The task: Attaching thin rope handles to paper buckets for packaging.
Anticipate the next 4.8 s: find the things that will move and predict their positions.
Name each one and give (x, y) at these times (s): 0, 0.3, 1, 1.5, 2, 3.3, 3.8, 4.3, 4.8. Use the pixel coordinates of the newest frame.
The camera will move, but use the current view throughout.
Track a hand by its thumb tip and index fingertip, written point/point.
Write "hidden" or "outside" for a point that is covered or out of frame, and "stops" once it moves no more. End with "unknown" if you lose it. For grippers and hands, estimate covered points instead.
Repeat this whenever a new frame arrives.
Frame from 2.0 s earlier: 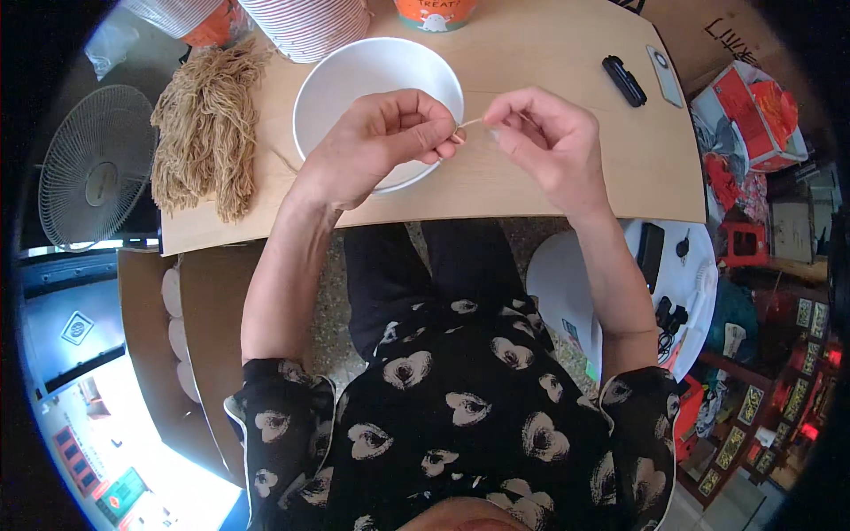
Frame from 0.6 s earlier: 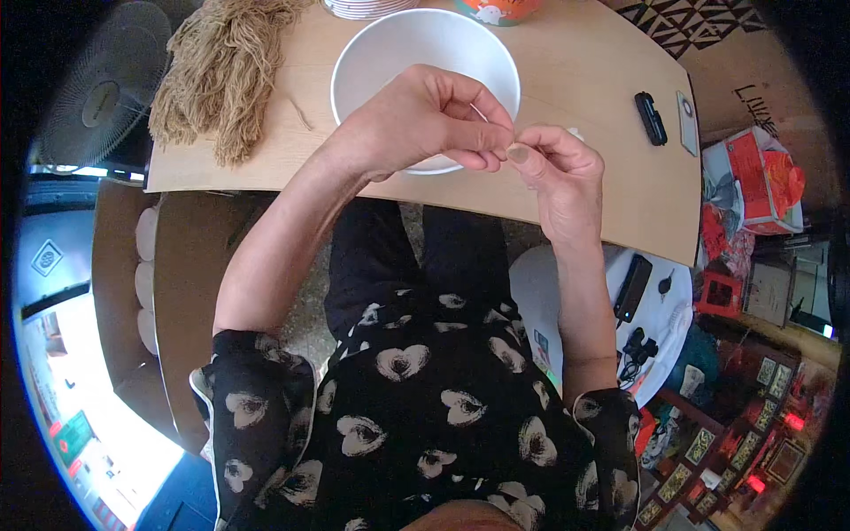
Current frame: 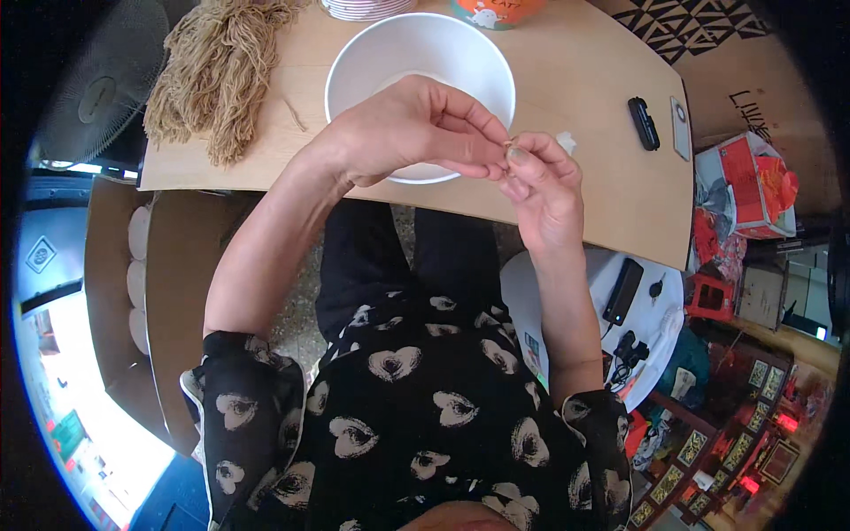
orange paper bucket with white inside: (420, 88) (420, 88) (420, 88) (420, 88) (420, 88) (420, 88) (420, 88) (404, 64) (367, 56)
thin tan rope strand: (509, 143) (504, 148) (496, 155) (495, 160) (496, 160) (497, 133) (472, 140) (430, 150) (330, 131)
left hand: (497, 152)/(505, 146) (493, 157)/(499, 147) (489, 158)/(493, 147) (488, 166)/(483, 160) (489, 165)/(485, 158) (486, 147)/(488, 134) (446, 151)/(449, 142) (396, 138)/(407, 128) (267, 86)/(283, 37)
right hand: (517, 154)/(515, 146) (516, 159)/(514, 150) (513, 157)/(497, 145) (505, 161)/(497, 156) (517, 156)/(499, 152) (526, 134)/(529, 135) (619, 118)/(615, 120) (580, 215)/(580, 220) (573, 233)/(567, 228)

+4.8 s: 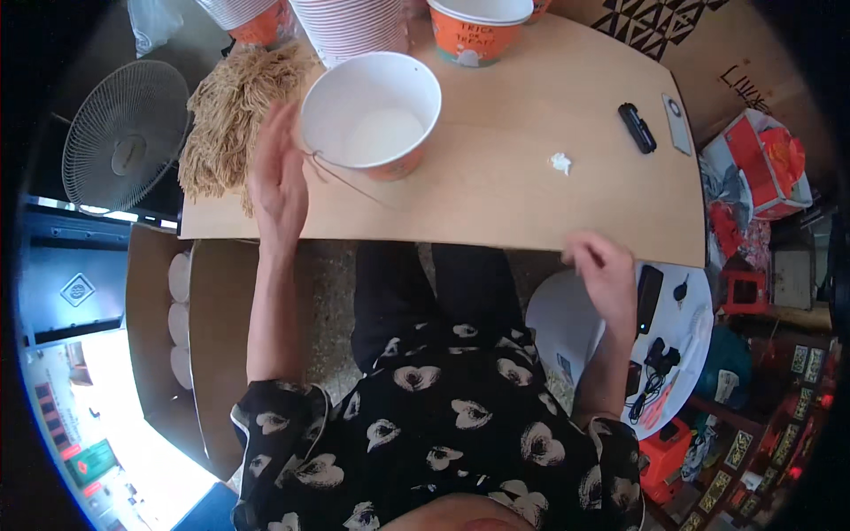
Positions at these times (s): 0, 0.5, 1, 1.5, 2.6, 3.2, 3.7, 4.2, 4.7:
orange paper bucket with white inside: (372, 115) (379, 119) (377, 116) (374, 118) (426, 121) stops
thin tan rope strand: (348, 185) (413, 196) (422, 232) (443, 217) (459, 224) (490, 206) (499, 220) (481, 223) (477, 207)
left hand: (292, 150)/(298, 108) (415, 222)/(424, 209) (432, 255)/(435, 240) (429, 230)/(430, 205) (456, 230)/(466, 219) (481, 210)/(490, 200) (481, 215)/(492, 216) (478, 234)/(482, 226) (476, 220)/(480, 219)
right hand: (575, 250)/(570, 246) (454, 232)/(451, 220) (469, 213)/(443, 210) (522, 202)/(500, 204) (503, 211)/(503, 204) (569, 171)/(577, 160) (499, 231)/(499, 204) (489, 221)/(494, 217) (498, 170)/(493, 146)

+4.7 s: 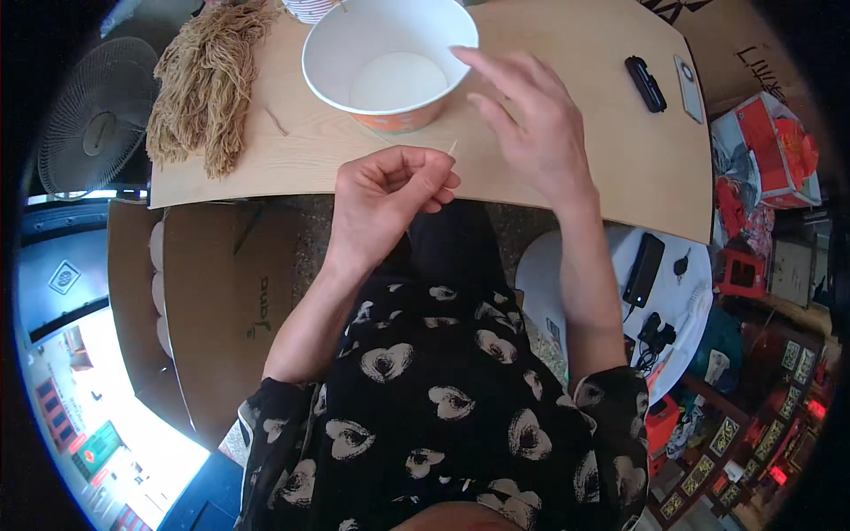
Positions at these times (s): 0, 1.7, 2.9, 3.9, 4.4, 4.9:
orange paper bucket with white inside: (390, 57) (429, 58) (426, 49) stops
thin tan rope strand: (450, 151) hidden (406, 98) (344, 88) (392, 48) (403, 54)
right hand: (473, 106)/(466, 77) (429, 107)/(425, 95) (432, 96)/(423, 82) (407, 77)/(417, 78) (410, 68)/(417, 70) (416, 77)/(417, 79)

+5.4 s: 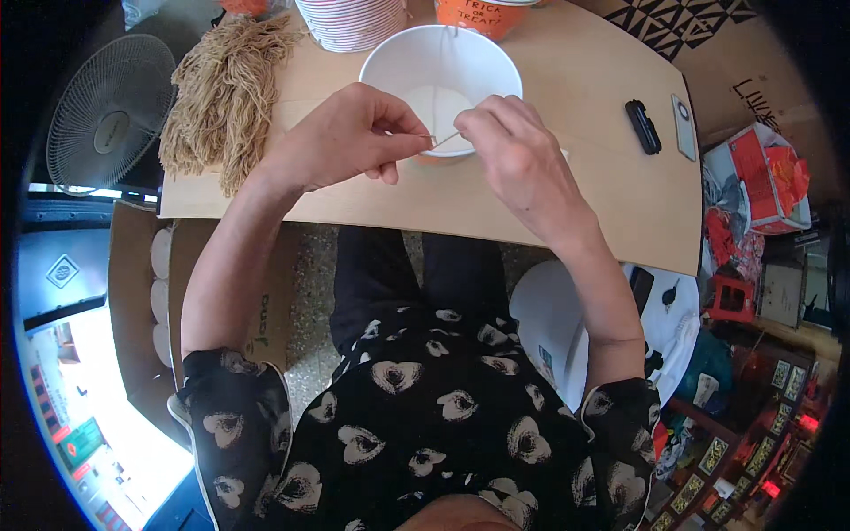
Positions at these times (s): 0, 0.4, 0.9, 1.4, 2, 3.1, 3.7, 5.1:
orange paper bucket with white inside: (441, 93) (451, 91) (459, 99) (459, 99) (446, 114) (427, 126) stops
thin tan rope strand: (438, 137) (451, 106) (446, 119) (438, 120) (433, 137) (426, 143) (428, 146) (406, 139)
left hand: (427, 144)/(421, 150) (452, 121)/(455, 127) (428, 135)/(443, 138) (418, 130)/(435, 140) (409, 144)/(417, 145) (408, 152)/(409, 151) (407, 156)/(413, 157) (403, 151)/(400, 123)
right hand: (480, 139)/(468, 126) (462, 131)/(470, 123) (459, 115)/(456, 114) (460, 106)/(455, 108) (460, 129)/(454, 131) (436, 127)/(428, 136) (440, 134)/(435, 131) (415, 133)/(414, 132)

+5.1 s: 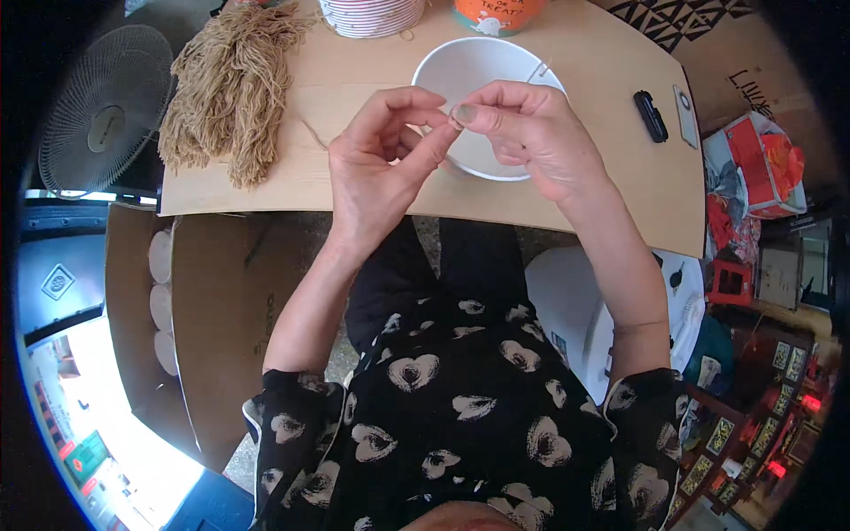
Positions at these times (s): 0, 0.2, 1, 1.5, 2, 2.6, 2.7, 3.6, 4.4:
left hand: (450, 131)/(446, 103) (448, 135)/(446, 105) (438, 126)/(446, 126) (440, 114)/(453, 119) (446, 112)/(456, 116) (454, 125)/(457, 117) (456, 127)/(457, 117) (446, 120)/(454, 120) (452, 126)/(457, 126)
right hand: (465, 114)/(460, 113) (461, 113)/(457, 117) (473, 107)/(470, 102) (474, 132)/(472, 110) (476, 126)/(478, 117) (475, 116)/(470, 114) (476, 115)/(470, 113) (470, 120)/(462, 104) (474, 122)/(472, 122)

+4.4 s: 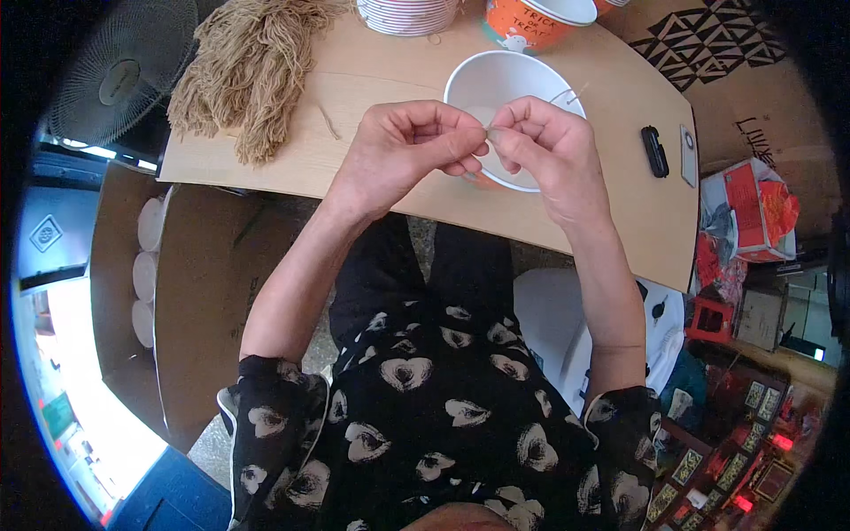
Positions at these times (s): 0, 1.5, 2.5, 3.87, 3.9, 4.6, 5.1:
thin tan rope strand: (487, 130) (481, 145) (487, 148) (492, 144) (494, 144) (500, 142) (512, 138)
left hand: (474, 134)/(478, 135) (464, 146)/(467, 137) (472, 151)/(475, 146) (484, 152)/(480, 148) (485, 152)/(481, 149) (490, 150)/(486, 140) (494, 152)/(496, 143)
right hand: (496, 133)/(493, 133) (492, 148)/(486, 140) (497, 153)/(495, 149) (508, 145)/(502, 141) (508, 145)/(502, 142) (513, 138)/(506, 137) (529, 122)/(521, 129)

